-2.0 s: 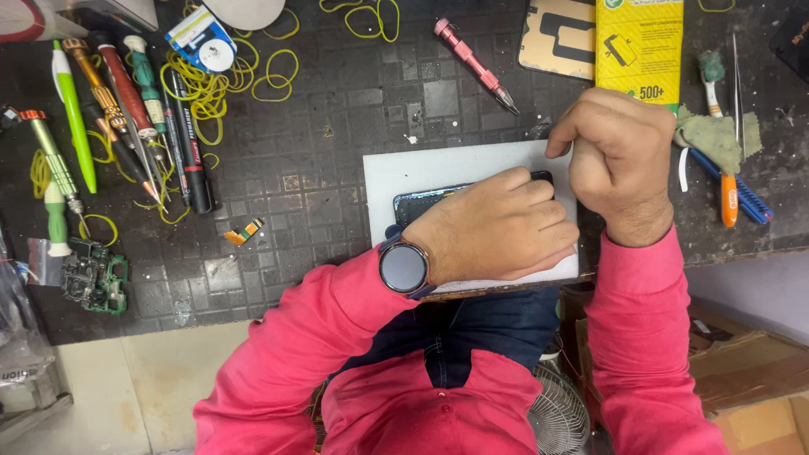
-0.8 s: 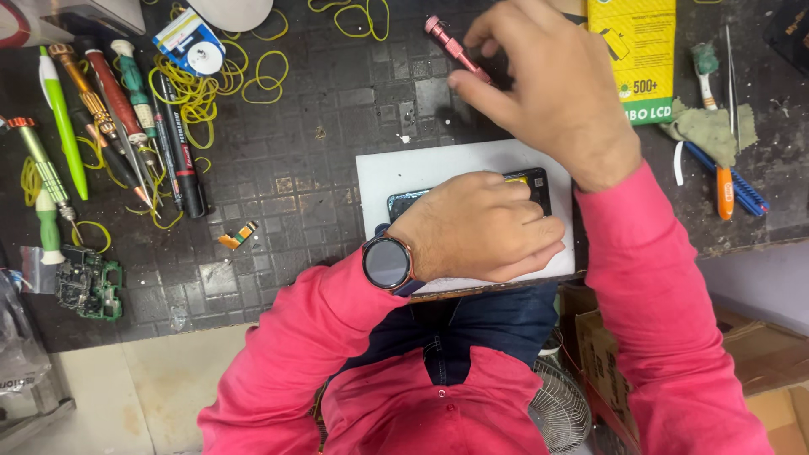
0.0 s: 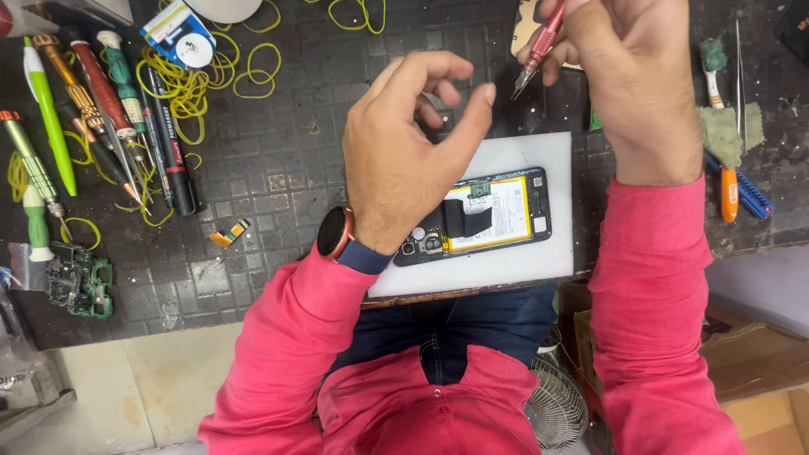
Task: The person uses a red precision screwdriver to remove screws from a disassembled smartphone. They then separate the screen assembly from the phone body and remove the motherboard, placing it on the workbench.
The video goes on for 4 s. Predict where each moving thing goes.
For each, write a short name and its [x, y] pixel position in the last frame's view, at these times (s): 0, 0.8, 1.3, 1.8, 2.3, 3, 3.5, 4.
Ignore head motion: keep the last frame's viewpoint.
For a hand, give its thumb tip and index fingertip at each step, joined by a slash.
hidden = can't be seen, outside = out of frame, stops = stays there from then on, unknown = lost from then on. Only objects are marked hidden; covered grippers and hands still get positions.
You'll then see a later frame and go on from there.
red precision screwdriver: [546, 38] [529, 35] [530, 40] [562, 56] [588, 176] [530, 201] [564, 194] [606, 192]
left hand: [488, 93]/[466, 69] [493, 96]/[482, 99] [501, 101]/[495, 66] [460, 64]/[455, 58] [346, 55]/[375, 82] [294, 179]/[323, 201] [268, 193]/[299, 205] [200, 262]/[252, 252]
right hand: outside/[552, 10] outside/[549, 6] [572, 5]/[549, 14] [614, 26]/[612, 12] [540, 191]/[670, 134] [502, 209]/[606, 169] [541, 203]/[654, 159] [592, 193]/[680, 169]

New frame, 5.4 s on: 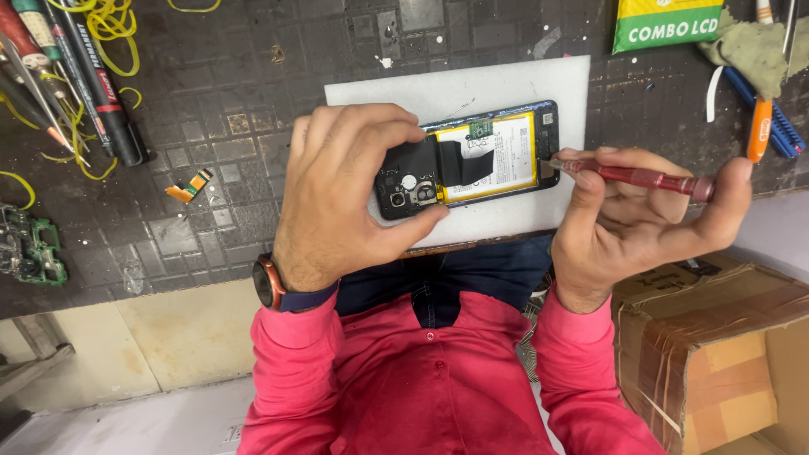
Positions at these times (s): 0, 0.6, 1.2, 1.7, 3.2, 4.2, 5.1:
red precision screwdriver: [629, 176] [614, 165] [598, 161] [627, 159] [609, 171] [612, 159] [597, 178]
left hand: [437, 205]/[414, 136] [436, 217]/[416, 133] [434, 216]/[414, 133] [437, 217]/[417, 132] [432, 223]/[413, 139] [431, 225]/[412, 141] [429, 232]/[408, 147]
right hand: [591, 165]/[736, 187] [576, 167]/[698, 159] [595, 154]/[657, 142] [607, 153]/[705, 136] [590, 155]/[679, 168] [586, 157]/[691, 160] [573, 172]/[664, 187]

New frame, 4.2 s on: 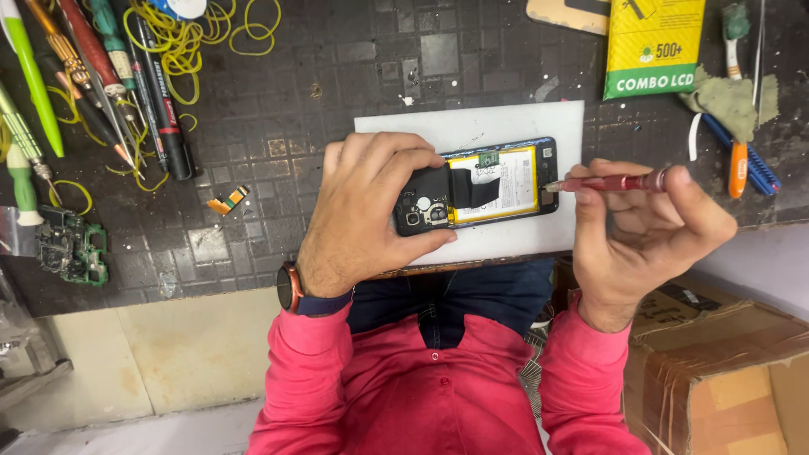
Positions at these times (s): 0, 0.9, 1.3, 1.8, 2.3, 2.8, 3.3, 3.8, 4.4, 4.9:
red precision screwdriver: [607, 183] [595, 197] [599, 205] [596, 200] [600, 195] [600, 191] [597, 197] [600, 195] stops
right hand: [584, 183]/[673, 182] [573, 194]/[651, 203] [578, 193]/[651, 208] [570, 196]/[654, 205] [564, 194]/[647, 194] [570, 190]/[664, 187] [569, 193]/[654, 197] [576, 196]/[660, 201] [583, 194]/[665, 197] [576, 192]/[663, 194]

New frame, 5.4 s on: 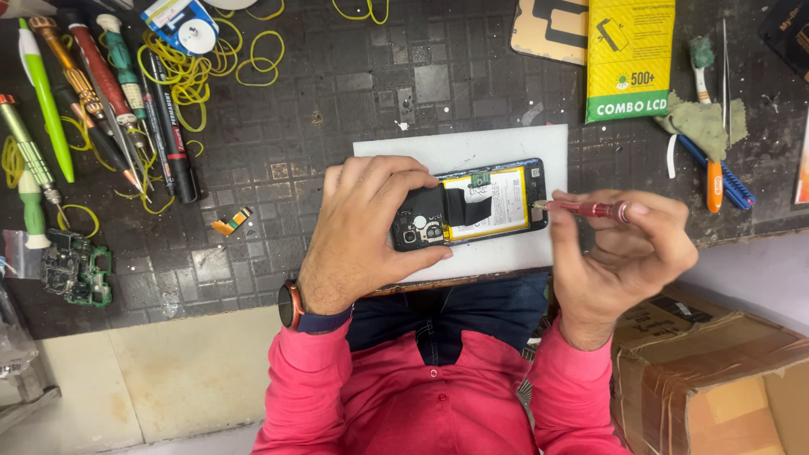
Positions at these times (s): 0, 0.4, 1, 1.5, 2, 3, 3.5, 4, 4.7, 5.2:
right hand: [558, 205]/[643, 210] [556, 204]/[633, 203] [556, 201]/[630, 211] [570, 201]/[632, 213] [573, 205]/[640, 211] [572, 194]/[636, 205] [574, 195]/[645, 205] [573, 196]/[640, 207] [555, 203]/[637, 201] [565, 195]/[643, 209]

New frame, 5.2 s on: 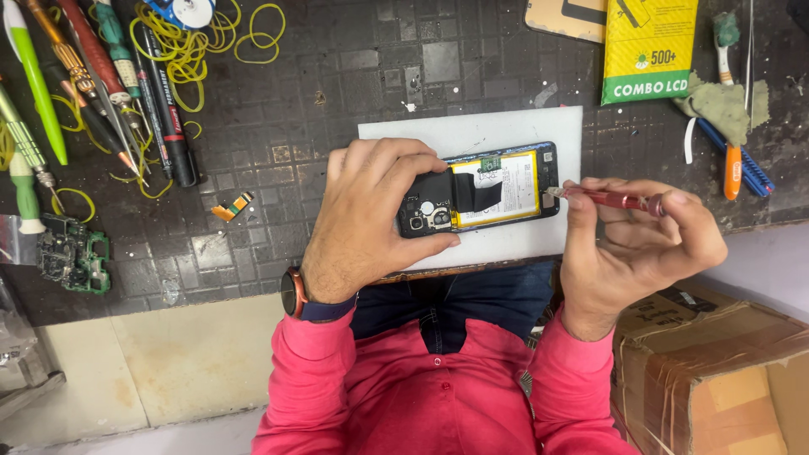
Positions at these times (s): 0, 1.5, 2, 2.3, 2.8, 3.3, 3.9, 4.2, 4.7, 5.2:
red precision screwdriver: [607, 198] [583, 208] [539, 210] [543, 210] [621, 163] [605, 162] [604, 165] [604, 163] [635, 146] [620, 151]
left hand: [450, 244]/[437, 170] [457, 235]/[442, 200] [450, 223]/[442, 212] [445, 224]/[435, 215] [419, 221]/[416, 218] [287, 212]/[278, 215] [313, 204]/[305, 197] [297, 205]/[288, 200] [294, 208]/[286, 212] [406, 234]/[375, 206]
right hand: [577, 184]/[664, 200] [563, 221]/[678, 204] [524, 220]/[624, 196] [531, 218]/[633, 191] [621, 157]/[692, 141] [602, 157]/[675, 130] [598, 159]/[670, 134] [602, 156]/[672, 129] [620, 157]/[640, 139] [615, 170]/[623, 141]

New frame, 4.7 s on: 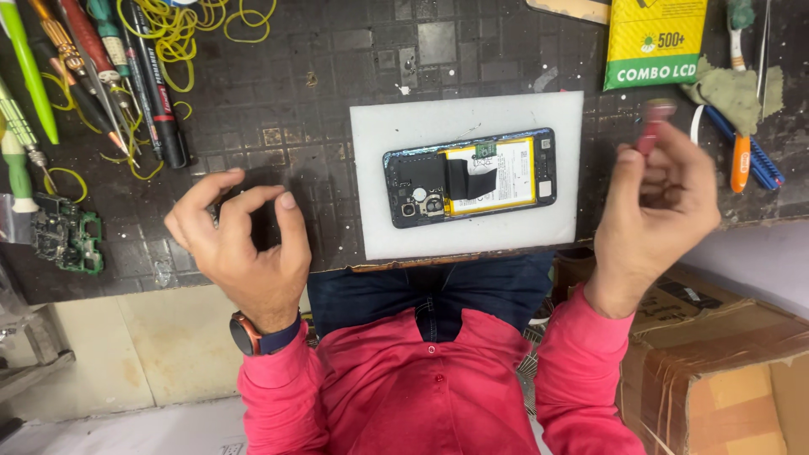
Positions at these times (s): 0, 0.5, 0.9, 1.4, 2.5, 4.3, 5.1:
red precision screwdriver: [647, 139] [631, 144] stops
left hand: [284, 194]/[275, 198] [397, 225]/[364, 194] [492, 132]/[478, 125] [491, 129]/[472, 130] [474, 108]/[473, 98] [294, 3]/[283, 18] [298, 6]/[286, 13]
right hand: [631, 151]/[653, 131] [625, 164]/[634, 133] [625, 156]/[633, 133] [619, 157]/[628, 135] [620, 163]/[628, 139] [618, 158]/[623, 136] [620, 165]/[625, 137]

